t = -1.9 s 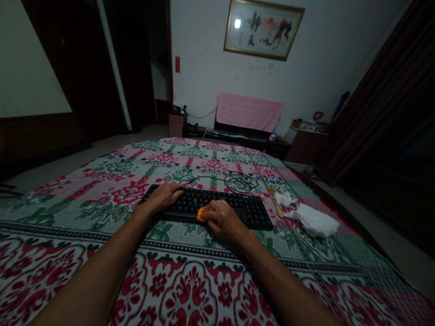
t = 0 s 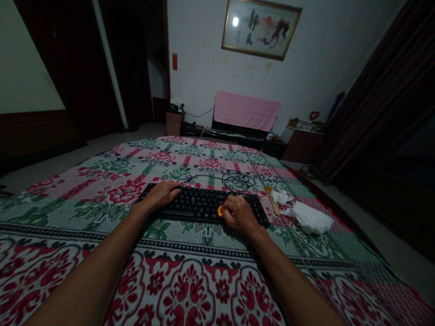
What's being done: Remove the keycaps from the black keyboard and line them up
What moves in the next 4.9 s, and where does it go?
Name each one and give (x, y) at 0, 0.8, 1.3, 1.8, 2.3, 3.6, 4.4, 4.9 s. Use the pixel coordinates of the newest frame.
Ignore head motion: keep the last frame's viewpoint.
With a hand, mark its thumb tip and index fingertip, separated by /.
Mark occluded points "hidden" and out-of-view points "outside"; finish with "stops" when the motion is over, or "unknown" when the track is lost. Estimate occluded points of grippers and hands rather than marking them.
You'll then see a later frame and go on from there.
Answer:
orange cloth: (221, 211) (215, 199) (211, 199) (215, 195) (189, 187) (193, 194) (180, 194) (169, 189)
left hand: (179, 190)/(182, 186) (193, 194)/(197, 185) (208, 197)/(207, 197) (214, 204)/(215, 194) (186, 188)/(189, 187) (186, 192)/(192, 195) (173, 194)/(178, 197) (163, 189)/(168, 191)
right hand: (227, 209)/(224, 214) (224, 201)/(215, 198) (212, 199)/(212, 199) (217, 201)/(208, 193) (207, 216)/(208, 196) stops

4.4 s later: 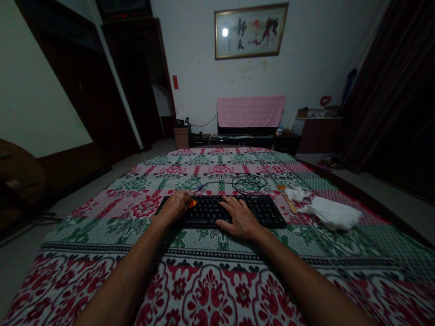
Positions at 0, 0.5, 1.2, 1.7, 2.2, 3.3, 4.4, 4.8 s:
black keyboard: (216, 211) (216, 211) (216, 211) (216, 211) (217, 210) (222, 219) stops
orange cloth: (192, 204) (182, 200) (181, 195) (174, 196) (169, 195) (194, 200) (176, 198) (168, 199)
left hand: (186, 204)/(192, 207) (177, 201)/(182, 201) (175, 197)/(181, 194) (169, 197)/(173, 195) (165, 198)/(169, 196) (193, 203)/(197, 206) (172, 199)/(176, 198) (166, 200)/(169, 199)
right hand: (218, 222)/(219, 204) (219, 222)/(220, 204) (218, 222)/(220, 204) (218, 223)/(220, 204) (223, 214)/(225, 196) (225, 212)/(228, 203) stops

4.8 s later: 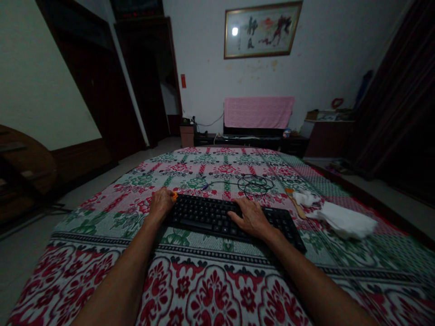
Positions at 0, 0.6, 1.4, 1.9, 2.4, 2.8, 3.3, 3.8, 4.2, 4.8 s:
orange cloth: (174, 197) (181, 200) (193, 204) (204, 214) (202, 218) (190, 215) (214, 221) (183, 215) (174, 211) (174, 203)
left hand: (171, 197)/(174, 197) (177, 200)/(181, 202) (187, 204)/(191, 206) (198, 216)/(204, 217) (196, 220)/(202, 222) (185, 214)/(191, 216) (209, 223)/(214, 224) (176, 213)/(181, 216) (167, 210)/(172, 211) (169, 204)/(176, 202)
right hand: (231, 212)/(233, 203) (231, 213)/(234, 204) (231, 213)/(234, 205) (225, 227)/(228, 201) (225, 242)/(223, 204) (235, 242)/(229, 204) (221, 235)/(222, 205) stops

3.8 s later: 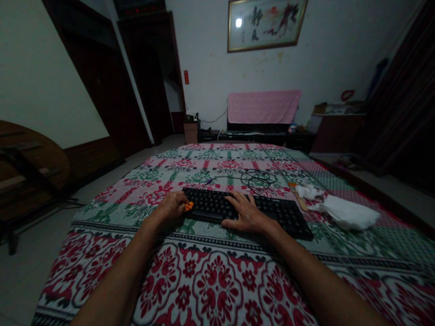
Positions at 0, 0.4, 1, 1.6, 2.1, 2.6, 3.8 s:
orange cloth: (188, 206) (180, 204) (180, 196) (189, 195) (189, 191) (184, 188) (177, 205)
left hand: (182, 204)/(187, 208) (174, 202)/(178, 204) (175, 197)/(181, 195) (186, 195)/(190, 195) (187, 192)/(190, 192) (183, 188)/(185, 187) (173, 205)/(174, 207)

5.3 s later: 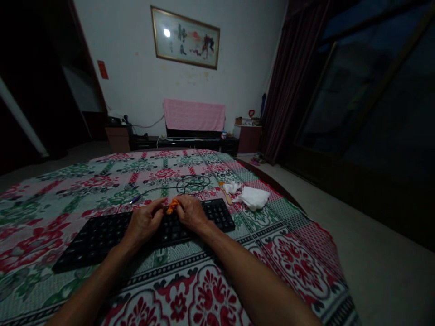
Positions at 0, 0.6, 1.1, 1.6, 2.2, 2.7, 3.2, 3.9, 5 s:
orange cloth: (173, 206) (223, 189) (222, 184) (230, 189) stops
black keycap puller: hidden hidden hidden hidden hidden (232, 173) (235, 175) (208, 168) (181, 192)
left hand: (163, 209)/(166, 198) (152, 205)/(156, 196) (152, 206)/(157, 197) (153, 207)/(158, 198) (151, 207)/(157, 198) (151, 208)/(156, 199) (152, 208)/(157, 199) (154, 206)/(158, 199) (148, 215)/(144, 221)
right hand: (179, 206)/(173, 203) (225, 194)/(228, 188) (226, 184)/(226, 180) (231, 181)/(231, 182) (239, 177)/(236, 177) (240, 191)/(244, 189) (243, 181)/(245, 184) (213, 174)/(211, 176) (194, 197)/(188, 199)

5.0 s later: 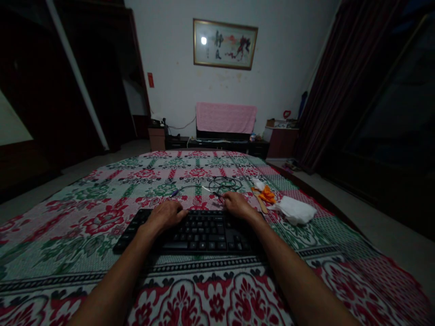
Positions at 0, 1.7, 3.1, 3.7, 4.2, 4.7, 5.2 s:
black keycap puller: (215, 193) (242, 171) (271, 173) (213, 199) (236, 185) (247, 191) (227, 192)
black keyboard cable: (224, 186) (235, 186) (243, 188) (246, 185) (249, 185) stops
left hand: (187, 210)/(182, 215) (180, 206)/(175, 216) (181, 207)/(175, 216) (203, 215)/(206, 212) stops
right hand: (228, 200)/(221, 200) (238, 174)/(239, 178) (268, 178)/(274, 175) (217, 198)/(218, 192) (241, 193)/(242, 192) (252, 202)/(253, 198) (233, 193)/(233, 197)

